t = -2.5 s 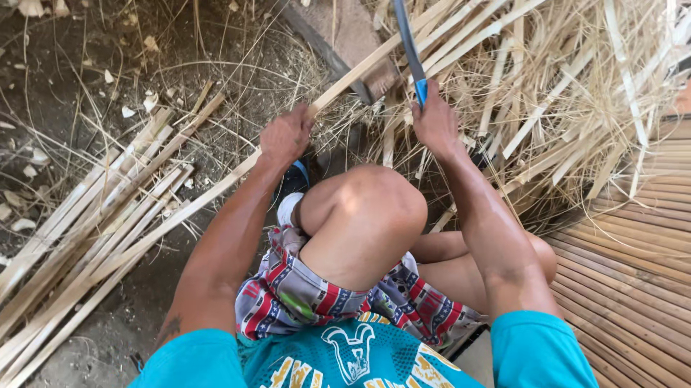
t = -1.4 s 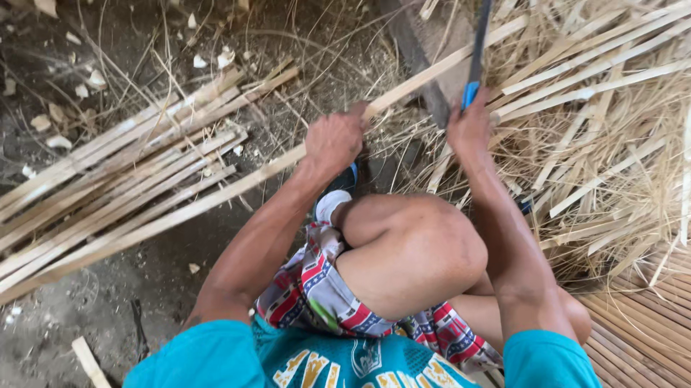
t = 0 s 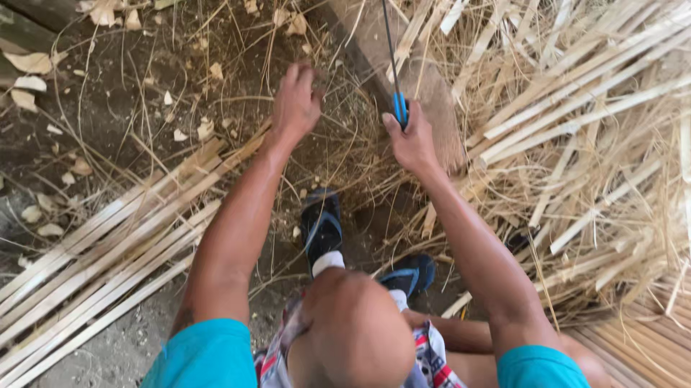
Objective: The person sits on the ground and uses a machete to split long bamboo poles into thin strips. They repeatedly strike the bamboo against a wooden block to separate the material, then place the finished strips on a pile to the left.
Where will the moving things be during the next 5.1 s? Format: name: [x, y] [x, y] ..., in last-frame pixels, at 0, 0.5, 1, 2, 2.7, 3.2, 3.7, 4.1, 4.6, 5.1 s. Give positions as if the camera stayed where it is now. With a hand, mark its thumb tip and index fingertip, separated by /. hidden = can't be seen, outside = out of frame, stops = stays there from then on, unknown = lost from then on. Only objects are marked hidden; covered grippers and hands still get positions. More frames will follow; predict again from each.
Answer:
machete with blue handle: [394, 75] outside outside outside [458, 92] [429, 110] [427, 121] [368, 133] [339, 164] [386, 124]
long pale bamboo strip: hidden hidden hidden outside [440, 95] [398, 113] [342, 148] [331, 183] [346, 172] [333, 189]
left hand: [320, 90]/[315, 70] outside outside outside [360, 176]/[354, 176] [329, 186]/[323, 181] [348, 155]/[332, 155] [316, 198]/[303, 200] [336, 183]/[329, 197] [323, 202]/[316, 202]
right hand: [387, 114]/[403, 103] [337, 45]/[350, 38] [345, 44]/[360, 45] [375, 19]/[382, 18] [434, 141]/[442, 140] [430, 176]/[445, 162] [430, 171]/[444, 160] [398, 177]/[416, 174] [386, 186]/[401, 180] [406, 168]/[420, 160]

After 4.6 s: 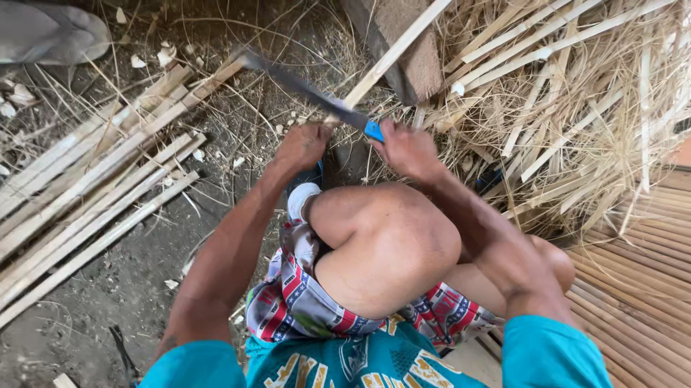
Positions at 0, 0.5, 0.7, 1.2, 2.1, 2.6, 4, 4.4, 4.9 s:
machete with blue handle: [329, 103] [379, 56] [322, 111] [415, 48] [382, 74] [314, 95] [405, 48] [420, 50] [415, 39]
long pale bamboo strip: [337, 113] [325, 132] [329, 130] [303, 145] [284, 163] [252, 161] [289, 136] [287, 136] [283, 149]
left hand: [328, 125]/[321, 141] [315, 146]/[307, 148] [324, 140]/[311, 140] [313, 150]/[294, 139] [321, 133]/[305, 127] [303, 136]/[288, 128] [282, 142]/[271, 144] [289, 159]/[265, 138] [287, 159]/[267, 141]
right hand: [381, 125]/[396, 119] [401, 106]/[415, 95] [389, 114]/[404, 107] [428, 88]/[440, 88] [386, 112]/[397, 110] [374, 127]/[389, 122] [416, 107]/[428, 101] [431, 97]/[449, 91] [446, 90]/[460, 85]

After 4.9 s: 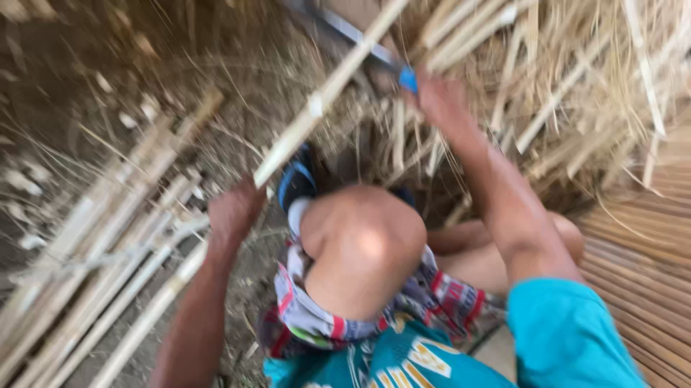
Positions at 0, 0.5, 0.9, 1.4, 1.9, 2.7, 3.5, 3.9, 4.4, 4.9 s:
machete with blue handle: [365, 43] [375, 49] [382, 52] [387, 61] [375, 48] [403, 58] [374, 37] [386, 47] [314, 82] [394, 43]
long pale bamboo strip: [262, 175] [239, 202] [230, 198] [253, 169] [251, 172] [274, 172] [279, 150] [287, 139] [282, 152] [270, 182]
left hand: [268, 184]/[247, 170] [259, 221]/[222, 199] [250, 208]/[270, 126] [305, 131]/[279, 112] [288, 150]/[278, 151] [310, 156]/[282, 133] [198, 125]/[202, 92] [316, 112]/[306, 125] [288, 153]/[275, 157] [266, 195]/[262, 194]
right hand: [407, 85]/[422, 76] [401, 88]/[422, 84] [398, 96]/[413, 69] [396, 99]/[414, 85] [388, 94]/[399, 90] [408, 90]/[415, 94] [402, 97]/[419, 82] [395, 94]/[416, 85] [367, 127]/[379, 119] [426, 85]/[443, 87]

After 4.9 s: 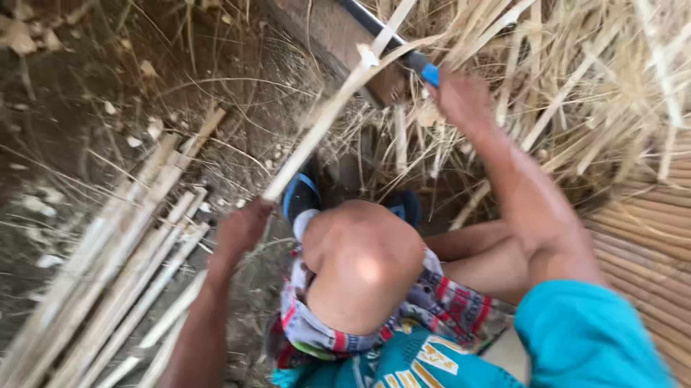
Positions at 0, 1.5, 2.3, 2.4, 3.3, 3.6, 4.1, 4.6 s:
machete with blue handle: [391, 41] [422, 46] [389, 48] [316, 87] [365, 57] [370, 53] [416, 43] [345, 56]
long pale bamboo strip: [275, 189] [296, 158] [277, 185] [284, 170] [305, 145] [269, 177] [281, 165] [299, 151]
left hand: [272, 202]/[268, 200] [316, 124]/[306, 122] [269, 180]/[272, 191] [279, 175]/[280, 189] [334, 116]/[326, 136] [274, 176]/[260, 203] [239, 148]/[268, 115] [321, 119]/[318, 128]
right hand: [426, 81]/[444, 82] [431, 80]/[448, 82] [403, 82]/[417, 81] [388, 96]/[402, 93] [385, 102]/[404, 94] [391, 85]/[413, 72] [424, 78]/[444, 80] [393, 95]/[412, 90]

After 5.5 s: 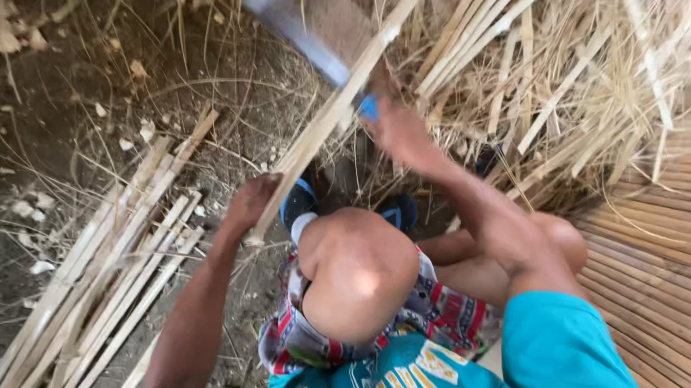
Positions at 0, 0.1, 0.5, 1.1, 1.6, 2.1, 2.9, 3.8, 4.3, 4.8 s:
machete with blue handle: [329, 65] [340, 92] [413, 40] [373, 36] [379, 42] [381, 44] [412, 50] [338, 74] [417, 51] [426, 67]
long pale bamboo strip: [275, 175] [276, 178] [285, 173] [276, 174] [295, 169] [296, 147] [275, 195] [267, 181] [249, 109] [238, 157]
thin flexible bamboo peeling: hidden hidden hidden hidden hidden hidden hidden hidden [157, 187] [225, 181]
left hand: [273, 179]/[276, 179] [265, 191]/[267, 184] [307, 146]/[297, 124] [270, 173]/[280, 174] [311, 96]/[337, 84] [317, 128]/[310, 124] [274, 217]/[273, 221] [257, 203]/[255, 213] [278, 64]/[273, 62] [298, 96]/[302, 84]
right hand: [397, 100]/[400, 98] [423, 78]/[431, 91] [426, 83]/[448, 77] [410, 83]/[434, 77] [402, 90]/[424, 86] [396, 88]/[413, 91] [424, 66]/[442, 69] [409, 99]/[422, 95] [410, 93]/[403, 105] [415, 129]/[409, 140]

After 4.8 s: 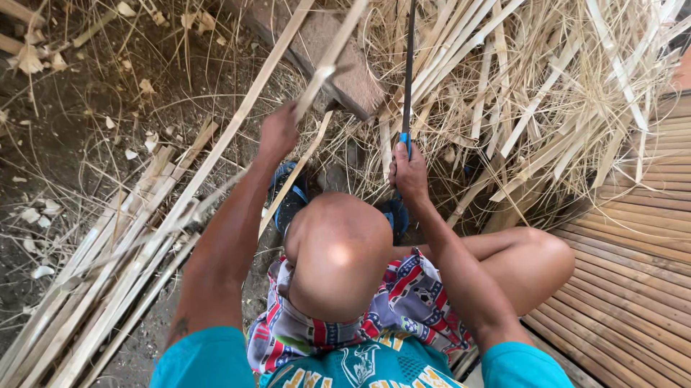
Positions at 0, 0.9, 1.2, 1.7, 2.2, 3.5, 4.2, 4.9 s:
machete with blue handle: [408, 86] [374, 107] [394, 97] [367, 96] [427, 84] [390, 98] [401, 92] [365, 93]
thin flexible bamboo peeling: [221, 192] [261, 203] [330, 123] [273, 178] [260, 119] [381, 22] [255, 89] [318, 94]
left hand: [293, 113]/[297, 103] [271, 186]/[266, 187] [364, 42]/[370, 41] [253, 187]/[241, 174] [326, 73]/[322, 61] [373, 1]/[362, 14] [237, 127]/[228, 114] [298, 110]/[298, 113]
right hand: [400, 143]/[395, 154] [389, 161]/[389, 169] [399, 147]/[394, 164] [383, 141]/[379, 157] [421, 119]/[407, 123] [396, 144]/[387, 155] [404, 140]/[392, 150] [382, 144]/[385, 148]

